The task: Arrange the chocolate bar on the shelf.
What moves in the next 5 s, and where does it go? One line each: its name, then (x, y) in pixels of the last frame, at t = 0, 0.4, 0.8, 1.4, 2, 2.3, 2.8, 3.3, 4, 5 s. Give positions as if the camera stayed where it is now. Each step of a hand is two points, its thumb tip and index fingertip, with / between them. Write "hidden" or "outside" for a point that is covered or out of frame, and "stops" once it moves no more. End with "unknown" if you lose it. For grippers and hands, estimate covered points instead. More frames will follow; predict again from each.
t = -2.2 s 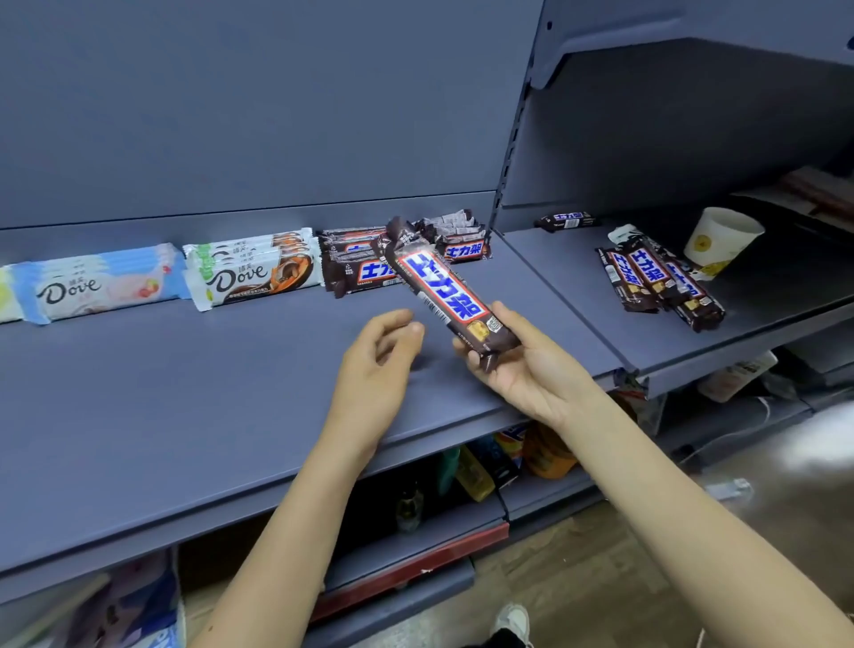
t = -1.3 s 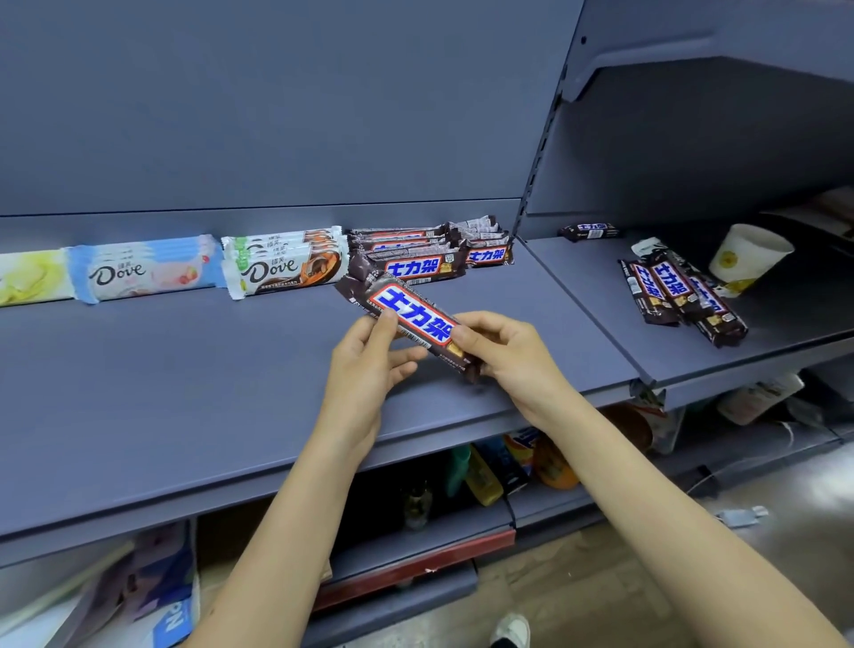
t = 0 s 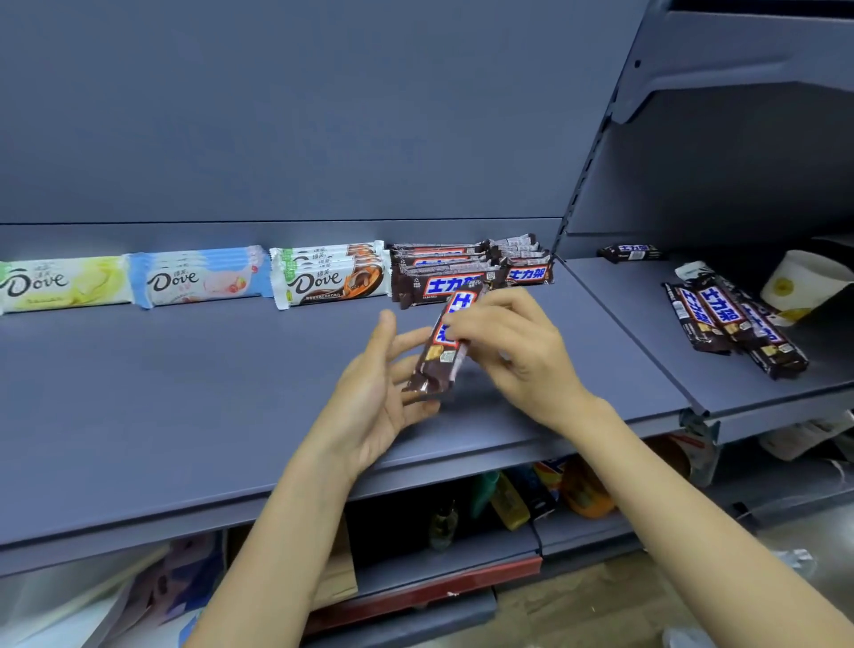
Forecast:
large Snickers bar: (451, 334) (455, 341) (455, 287) (453, 294) (454, 286) stops
large Snickers bar: (697, 318) (697, 318) (697, 318) (697, 318) (697, 318) (696, 304) (603, 289) (564, 277) (421, 350) (458, 300)
left hand: (404, 312)/(452, 331) (454, 360)/(441, 339) (433, 360)/(439, 349) (441, 364)/(454, 368) (466, 362)/(481, 365) (522, 360)/(533, 362) (507, 361)/(523, 366) (476, 329)/(489, 326) (458, 335)/(440, 312) (432, 361)/(441, 350)
right hand: (459, 322)/(448, 318) (453, 325)/(448, 319) (463, 277)/(457, 274) (458, 280)/(454, 276) (558, 281)/(550, 271) (654, 320)/(680, 307) (618, 301)/(618, 304) (568, 330)/(585, 327) (445, 347)/(437, 337) (475, 287)/(467, 280)

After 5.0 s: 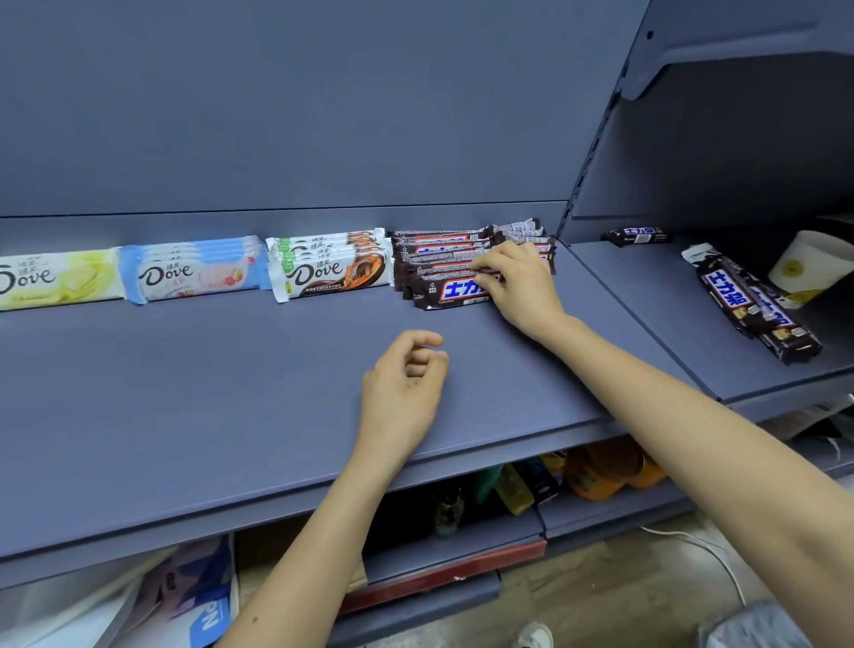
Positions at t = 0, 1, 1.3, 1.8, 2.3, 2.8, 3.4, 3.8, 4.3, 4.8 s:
large Snickers bar: (729, 294) (748, 292) (713, 280) (662, 297) (660, 297) (573, 280) (476, 299) (479, 299) (472, 300) (461, 295)
left hand: (440, 353)/(450, 343) (697, 330)/(719, 330) (675, 317)/(699, 315) (655, 309)/(677, 302) (621, 289)/(626, 281) (560, 295)/(541, 276) (526, 334)/(532, 330) (533, 331)/(538, 328) (534, 331)/(539, 328) (579, 318)/(584, 315)
right hand: (480, 275)/(472, 268) (720, 313)/(738, 283) (699, 286)/(693, 274) (655, 318)/(648, 290) (656, 303)/(648, 262) (580, 280)/(566, 265) (481, 292)/(484, 280) (506, 285)/(487, 279) (510, 283)/(504, 278) (559, 282)/(550, 272)

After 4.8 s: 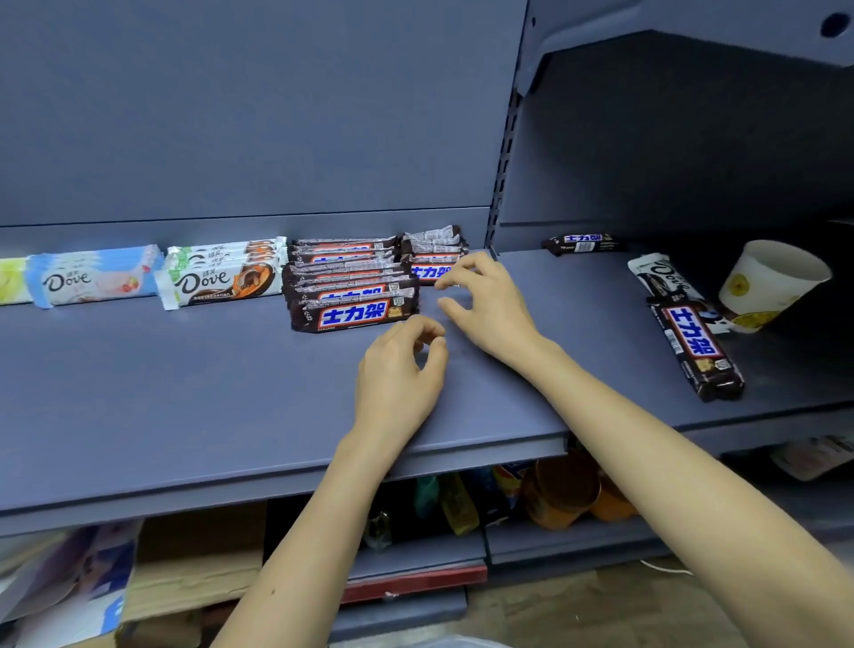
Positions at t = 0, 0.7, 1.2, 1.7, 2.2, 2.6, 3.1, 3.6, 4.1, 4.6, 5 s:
large Snickers bar: (697, 345) (654, 330) (598, 309) (545, 316) (408, 317) (348, 321) (364, 322) (359, 321) (327, 322) stops
white and blue Dove bar: (674, 287) (674, 287) (674, 287) (674, 287) (674, 287) (674, 287) (674, 287) (674, 287) (674, 287) (659, 282) (621, 304)
left hand: (436, 338)/(444, 335) (556, 350)/(564, 351) (552, 301)/(561, 300) (521, 314)/(527, 305) (354, 335)/(340, 304) (287, 339)/(287, 317) (316, 326)/(298, 294) (307, 330)/(283, 290) (491, 345)/(494, 317) (527, 349)/(530, 333) (523, 345)/(528, 332)
right hand: (444, 297)/(438, 285) (644, 347)/(654, 317) (603, 319)/(606, 294) (562, 297)/(551, 283) (413, 301)/(407, 296) (339, 311)/(343, 308) (392, 316)/(433, 274) (384, 316)/(418, 276) (552, 307)/(564, 277) (652, 305)/(656, 287) (606, 310)/(627, 262)

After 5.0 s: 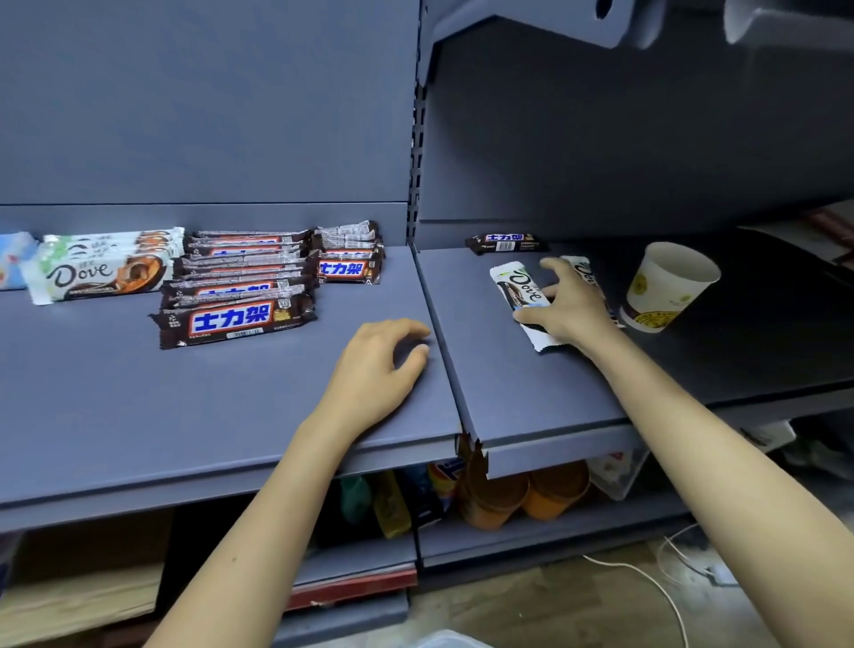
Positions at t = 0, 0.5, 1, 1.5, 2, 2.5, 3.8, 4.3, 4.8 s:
white and blue Dove bar: (528, 303) (462, 294) (196, 326) outside outside outside (453, 249) (446, 247) (430, 250)
left hand: (421, 345)/(430, 331) (401, 330)/(415, 314) (176, 370)/(194, 342) outside outside outside (386, 344)/(392, 342) (388, 346)/(395, 346) (381, 347)/(391, 347)
right hand: (515, 310)/(537, 262) (473, 286)/(462, 274) (218, 332)/(187, 309) outside outside (12, 279)/(1, 248) (489, 249)/(464, 235) (447, 243)/(432, 231) (449, 241)/(426, 223)

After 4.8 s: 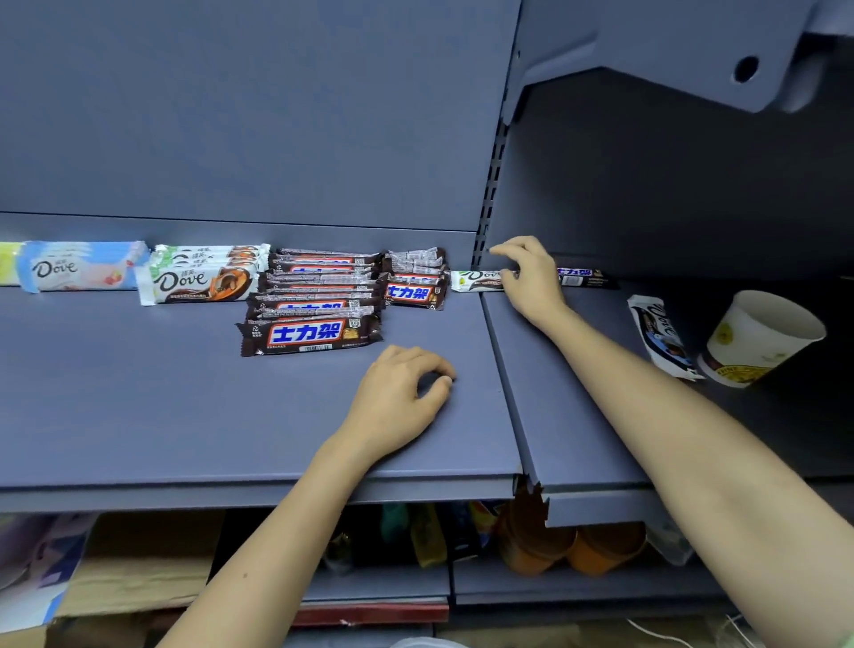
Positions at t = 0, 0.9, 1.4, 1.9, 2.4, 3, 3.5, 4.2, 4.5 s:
small Snickers bar: (576, 277) (576, 277) (576, 277) (576, 277) (576, 280) (545, 293) (464, 336) (443, 351) (439, 347)
left hand: (444, 375)/(453, 376) (443, 370)/(452, 371) (445, 369)/(455, 372) (444, 369)/(454, 372) (443, 371)/(454, 373) (441, 362)/(453, 359) (433, 337)/(428, 328) (395, 323)/(384, 332) (413, 316)/(417, 319)
right hand: (515, 272)/(493, 253) (509, 283)/(510, 273) (513, 271)/(512, 254) (520, 273)/(516, 247) (577, 288)/(586, 275) (534, 305)/(545, 280) (456, 356)/(457, 312) (449, 356)/(444, 340) (457, 334)/(449, 323)

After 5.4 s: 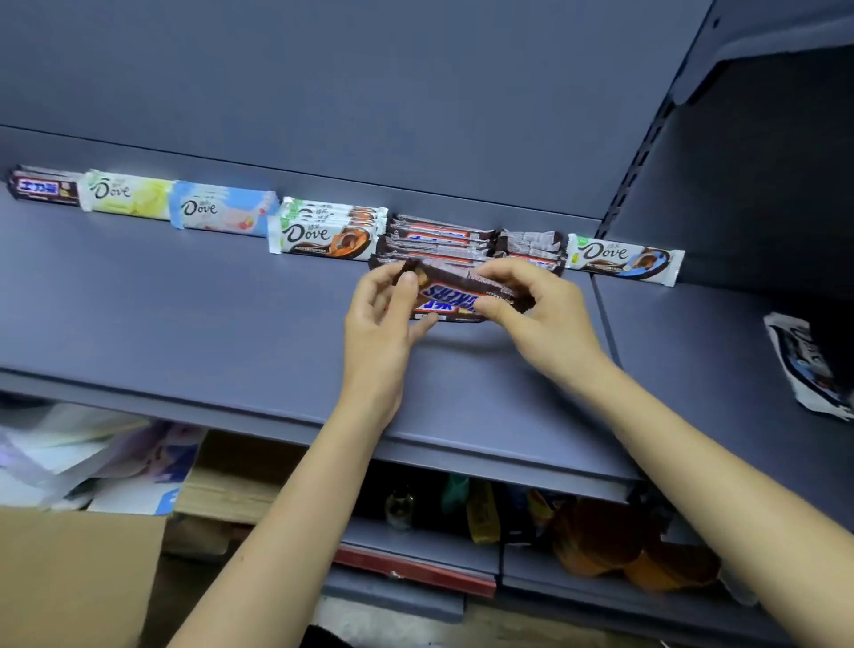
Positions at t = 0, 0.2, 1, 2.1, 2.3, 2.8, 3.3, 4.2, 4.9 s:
small Snickers bar: (456, 291) (342, 289) outside outside outside outside outside hidden hidden
white and blue Dove bar: (809, 365) (809, 365) (809, 365) (809, 365) (809, 365) (809, 365) (809, 365) (809, 365) (642, 296)
left hand: (407, 268)/(413, 267) (351, 289)/(338, 267) (5, 286)/outside (10, 266)/(7, 273) (18, 265)/(8, 272) (2, 267)/(3, 274) (172, 235)/(187, 238) (618, 393)/(623, 385) (599, 365)/(611, 351)
right hand: (474, 294)/(467, 271) (392, 289)/(391, 280) (48, 255)/(44, 261) (28, 181)/(30, 178) (20, 178)/(24, 175) (27, 187)/(31, 178) (233, 250)/(234, 242) (705, 353)/(706, 336) (636, 308)/(649, 272)

